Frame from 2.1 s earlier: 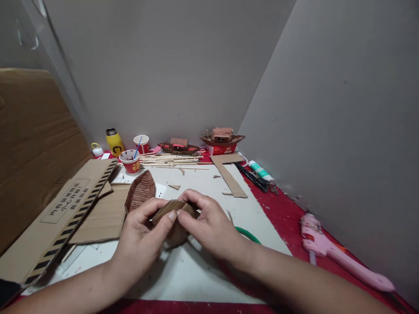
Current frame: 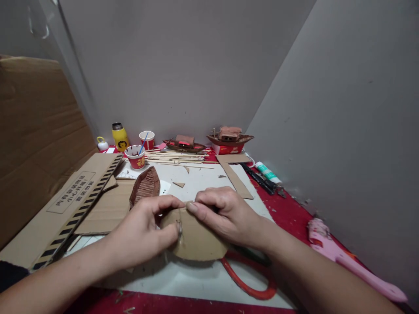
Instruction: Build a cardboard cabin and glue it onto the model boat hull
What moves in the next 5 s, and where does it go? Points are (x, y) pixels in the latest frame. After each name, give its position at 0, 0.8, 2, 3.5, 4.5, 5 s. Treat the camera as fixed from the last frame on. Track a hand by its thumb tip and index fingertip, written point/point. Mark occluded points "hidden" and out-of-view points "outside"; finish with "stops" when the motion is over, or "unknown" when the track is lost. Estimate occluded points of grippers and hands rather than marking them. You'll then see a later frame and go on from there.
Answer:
curved cardboard cabin piece: (193, 235) (186, 205) (183, 209) (187, 187) (186, 183) (181, 177)
left hand: (181, 229)/(191, 220) (181, 208)/(178, 205) (185, 209)/(186, 217) (181, 205)/(174, 206) (180, 198)/(172, 199) (175, 195)/(166, 196)
right hand: (189, 206)/(214, 220) (188, 209)/(186, 186) (189, 215)/(184, 210) (182, 214)/(182, 222) (181, 214)/(179, 210) (187, 209)/(182, 204)

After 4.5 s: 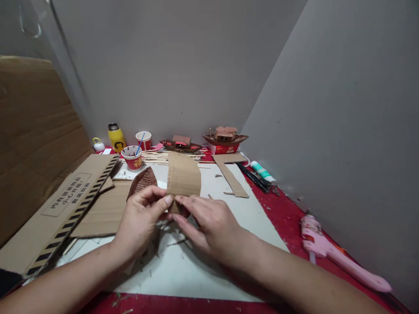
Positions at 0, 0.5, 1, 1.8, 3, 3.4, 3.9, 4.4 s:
curved cardboard cabin piece: (183, 183) (178, 177) (182, 173) (199, 166) (238, 296) (268, 212) (219, 224) (208, 226)
brown model boat hull: (142, 184) (142, 184) (142, 184) (142, 184) (151, 241) (184, 246) (201, 248) (207, 260)
left hand: (177, 198)/(169, 199) (172, 195)/(163, 197) (170, 191)/(162, 193) (113, 169)/(112, 168) (139, 233)/(131, 206) (171, 242)/(163, 233) (173, 245)/(171, 234) (193, 249)/(191, 241)
right hand: (178, 214)/(176, 211) (184, 209)/(179, 205) (200, 194)/(196, 196) (210, 168)/(211, 174) (262, 288)/(249, 280) (282, 223)/(271, 221) (227, 237)/(222, 232) (217, 249)/(211, 240)

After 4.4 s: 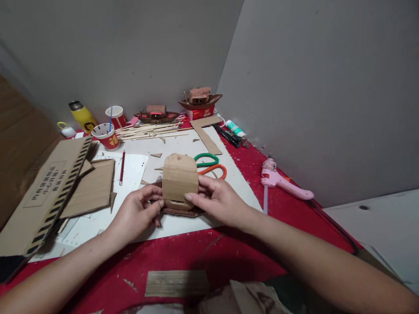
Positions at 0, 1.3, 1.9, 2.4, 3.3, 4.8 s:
curved cardboard cabin piece: (180, 182) (183, 188) (184, 182) (184, 190) (187, 199) (184, 197)
left hand: (169, 203)/(168, 198) (168, 216)/(170, 196) (170, 209)/(172, 193) (171, 212)/(174, 198) (174, 214)/(176, 193) (170, 210)/(171, 205)
right hand: (186, 197)/(183, 193) (190, 208)/(188, 206) (195, 192)/(201, 151) (188, 205)/(172, 176) (189, 200)/(177, 185) (187, 199)/(173, 179)

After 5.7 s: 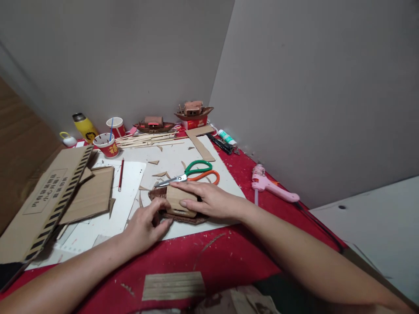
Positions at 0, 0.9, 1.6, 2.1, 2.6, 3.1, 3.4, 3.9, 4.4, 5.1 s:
curved cardboard cabin piece: (181, 201) (180, 199) (175, 192) (176, 195) (179, 191) (180, 193) (180, 194) (174, 187) stops
brown model boat hull: (178, 209) (179, 208) (179, 207) (180, 210) (185, 203) (186, 204) (186, 203) (185, 205) (186, 217) (186, 217)
left hand: (168, 220)/(168, 212) (171, 214)/(168, 196) (171, 210)/(166, 191) (171, 213)/(169, 195) (170, 214)/(167, 199) (170, 216)/(168, 204) (169, 218)/(168, 205) (168, 202)/(161, 193) (165, 202)/(155, 188) (178, 200)/(177, 196)
right hand: (183, 204)/(170, 184) (183, 202)/(173, 182) (185, 203)/(179, 197) (183, 203)/(183, 201) (186, 215)/(183, 212) (183, 216)/(183, 218) (181, 217)/(181, 220) (198, 189)/(195, 190) (185, 204)/(179, 201) (186, 202)/(181, 205)

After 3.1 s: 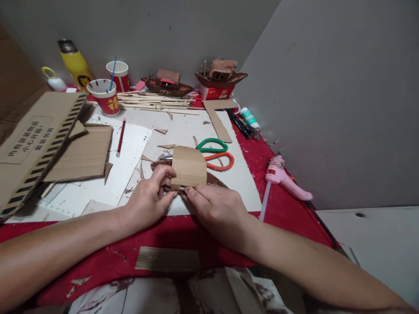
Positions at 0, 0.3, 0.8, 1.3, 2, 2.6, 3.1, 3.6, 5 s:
curved cardboard cabin piece: (189, 168) (189, 169) (186, 161) (190, 160) (194, 158) (215, 166) (211, 168) (218, 152) (215, 146)
brown model boat hull: (191, 181) (191, 180) (192, 182) (189, 192) stops
left hand: (173, 191)/(173, 178) (171, 193)/(173, 180) (176, 177)/(168, 165) (177, 177)/(163, 157) (199, 178)/(193, 171) (224, 192)/(211, 182) (214, 190)/(208, 186) (210, 188)/(207, 184) (190, 190)/(194, 193)
right hand: (189, 194)/(187, 196) (188, 195)/(185, 197) (218, 168)/(213, 168) (202, 184)/(191, 178) (207, 182)/(194, 183) (224, 183)/(216, 178) (221, 180)/(215, 186) (223, 196)/(210, 193) (216, 201)/(206, 196)

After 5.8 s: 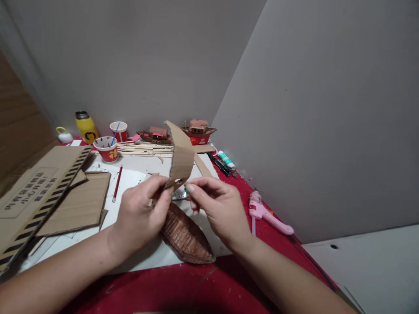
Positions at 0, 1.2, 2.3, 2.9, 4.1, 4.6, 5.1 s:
curved cardboard cabin piece: (180, 157) (153, 149) (148, 142) (144, 145) (153, 158) (151, 158) (155, 164)
green and orange scissors: (185, 194) (187, 195) (220, 197) (214, 185) (218, 200) stops
left hand: (169, 191)/(174, 190) (156, 164)/(151, 155) (151, 167)/(150, 161) (151, 172)/(152, 164) (150, 180)/(155, 174) (158, 180)/(155, 175) (161, 183)/(151, 183)
right hand: (185, 187)/(185, 192) (201, 198)/(199, 196) (216, 221)/(232, 208) (219, 202)/(233, 191) (222, 218)/(238, 214) (220, 219)/(234, 208) (216, 224)/(234, 217)

